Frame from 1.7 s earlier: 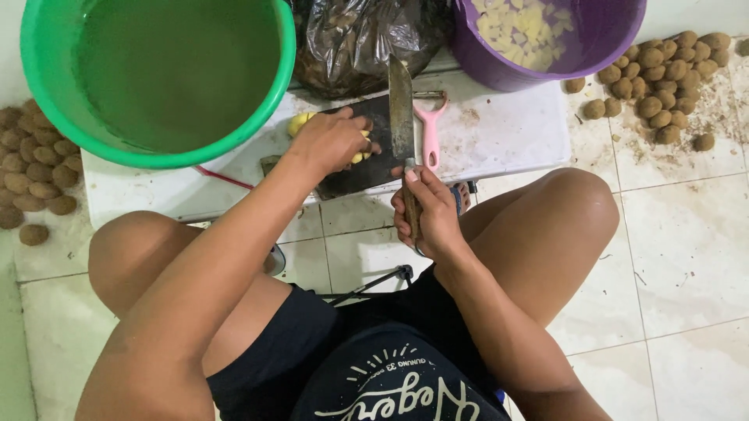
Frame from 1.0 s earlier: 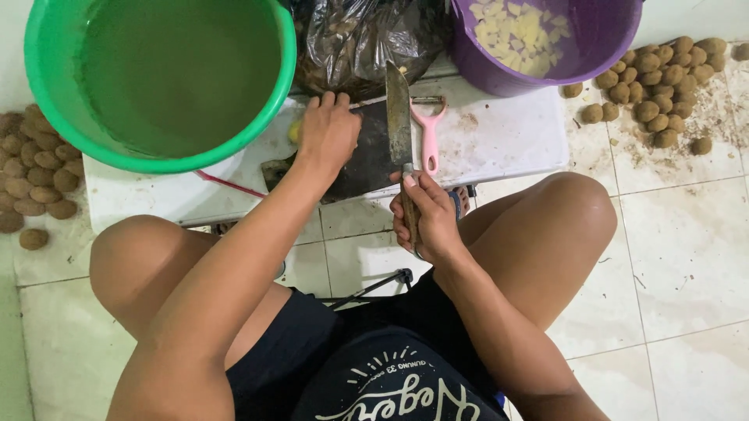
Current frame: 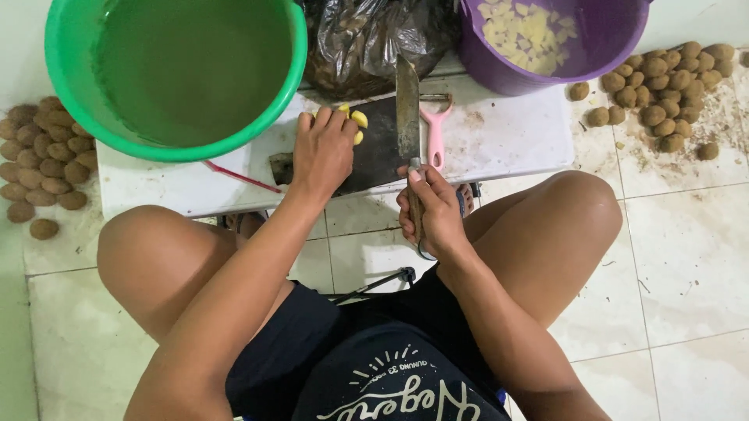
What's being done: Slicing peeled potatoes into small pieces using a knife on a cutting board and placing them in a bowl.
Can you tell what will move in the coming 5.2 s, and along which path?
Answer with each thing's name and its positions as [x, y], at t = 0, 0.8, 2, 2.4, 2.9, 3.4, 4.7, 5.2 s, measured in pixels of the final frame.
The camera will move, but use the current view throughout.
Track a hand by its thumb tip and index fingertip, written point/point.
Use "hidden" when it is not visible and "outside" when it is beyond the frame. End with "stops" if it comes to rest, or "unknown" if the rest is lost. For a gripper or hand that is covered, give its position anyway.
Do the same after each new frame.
kitchen knife: [411, 147] [400, 147] [403, 144] [404, 143] [399, 143] [397, 147] [387, 200] [382, 202]
peeled potato wedge: [357, 137] [357, 159] [342, 159] [347, 158] [348, 158] [354, 158] [358, 153] [357, 153]
left hand: [347, 137]/[351, 132] [359, 169]/[352, 152] [324, 150]/[334, 143] [344, 170]/[341, 153] [349, 173]/[344, 157] [352, 170]/[352, 158] [360, 160]/[356, 160] [362, 158]/[356, 160]
right hand: [417, 172]/[404, 171] [405, 180]/[395, 176] [405, 179]/[397, 175] [407, 180]/[399, 174] [404, 182]/[395, 176] [402, 184]/[394, 177] [392, 230]/[400, 219] [384, 235]/[394, 221]

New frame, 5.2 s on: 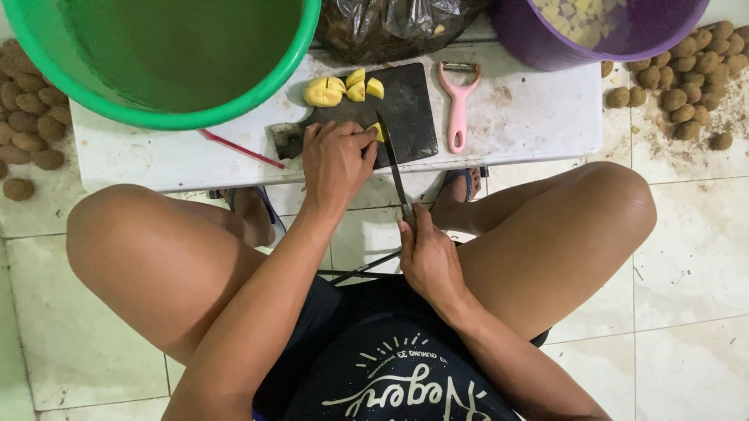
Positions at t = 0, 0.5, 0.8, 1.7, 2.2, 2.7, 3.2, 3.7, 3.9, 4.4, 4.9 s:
kitchen knife: [400, 187] [394, 177] [401, 191] [401, 183] [397, 175] [401, 192] [418, 187] [419, 177] [407, 183] [402, 182] [398, 174]
left hand: [380, 138]/[373, 140] [383, 136]/[371, 141] [383, 135]/[368, 137] [381, 135]/[371, 143] [385, 133]/[371, 141] [373, 142]/[369, 122] [375, 147]/[369, 126] [373, 142]/[376, 131] stops
right hand: [401, 224]/[411, 208] [395, 209]/[406, 197] [402, 224]/[412, 212] [403, 215]/[412, 200] [397, 207]/[407, 192] [404, 226]/[415, 213] [432, 209]/[414, 208] [422, 213]/[429, 200] [411, 217]/[420, 201] [407, 217]/[416, 198] [400, 209]/[410, 193]

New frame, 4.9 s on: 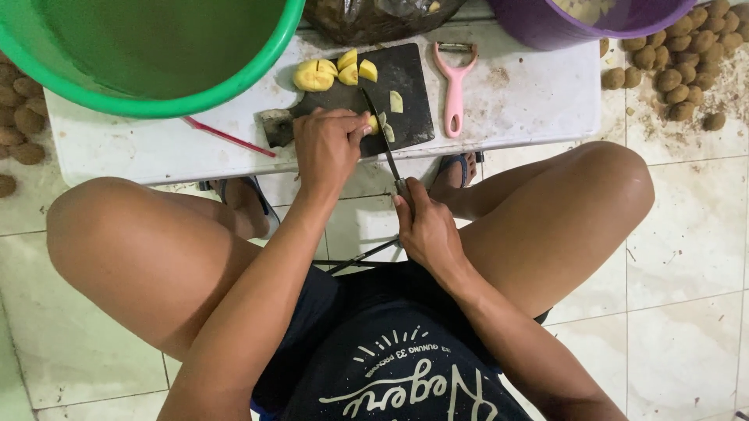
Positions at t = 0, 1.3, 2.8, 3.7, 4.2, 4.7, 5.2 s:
kitchen knife: [393, 165] [401, 174] [416, 198] [415, 190] [403, 181] [396, 179] [398, 185]
right hand: [396, 200]/[406, 184] [406, 211]/[415, 194] [424, 226]/[424, 213] [420, 219]/[427, 205] [407, 217]/[416, 200] [396, 216]/[412, 198] [400, 220]/[413, 201]

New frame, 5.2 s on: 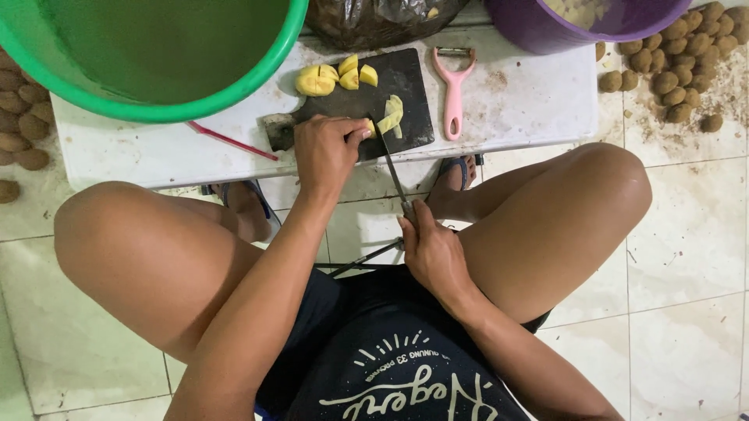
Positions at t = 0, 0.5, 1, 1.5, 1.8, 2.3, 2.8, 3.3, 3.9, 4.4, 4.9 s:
kitchen knife: [398, 187] [412, 187] [400, 180] [396, 178] [392, 174] [417, 205] [417, 189] [399, 182] [393, 179] [404, 193] [405, 182]
right hand: [400, 221]/[413, 203] [415, 219]/[425, 202] [404, 216]/[415, 197] [400, 216]/[413, 196] [395, 209]/[407, 192] [420, 233]/[426, 219] [421, 219]/[428, 205] [404, 216]/[413, 199] [395, 215]/[411, 193] [406, 224]/[419, 204] [409, 215]/[417, 197]

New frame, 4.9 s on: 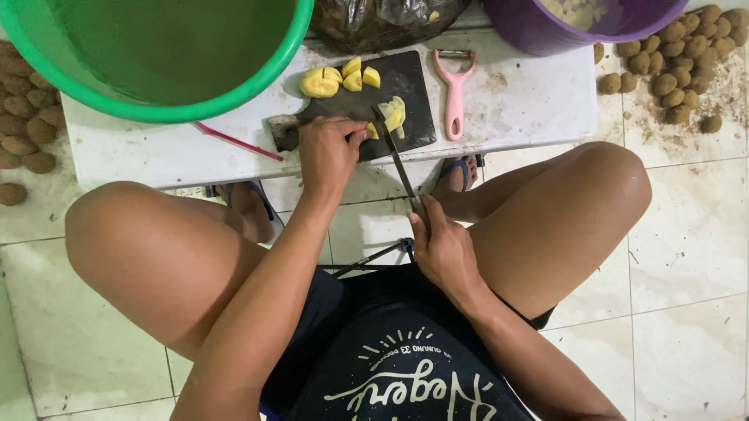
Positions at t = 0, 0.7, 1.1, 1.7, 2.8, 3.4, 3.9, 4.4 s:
kitchen knife: [407, 184] [393, 178] [396, 177] [398, 181] [417, 186] [425, 195] [406, 184] [403, 182]
right hand: [412, 216]/[419, 199] [399, 216]/[414, 195] [398, 212]/[412, 191] [403, 217]/[415, 194] [429, 203]/[426, 199] [442, 207]/[432, 216] [415, 213]/[425, 193] [411, 213]/[422, 193]

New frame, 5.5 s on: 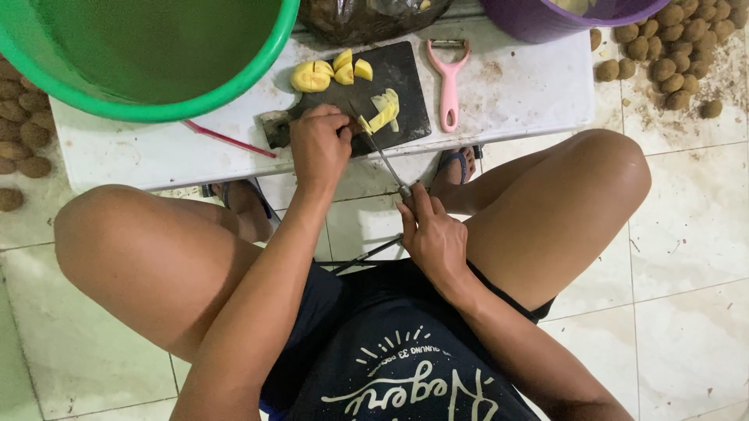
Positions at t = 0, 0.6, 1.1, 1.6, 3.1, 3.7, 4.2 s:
kitchen knife: [394, 173] [408, 181] [414, 172] [406, 177] [453, 176] [437, 174] [414, 178]
left hand: [349, 127]/[350, 117] [359, 127]/[357, 125] [358, 128]/[357, 128] [360, 128]/[358, 123] [410, 137]/[396, 110] [364, 130]/[360, 120] [355, 127]/[363, 119]
right hand: [399, 205]/[413, 185] [417, 203]/[420, 202] [423, 192]/[426, 194] [412, 205]/[423, 186] [467, 207]/[476, 177] [442, 208]/[458, 183] [421, 208]/[433, 188]

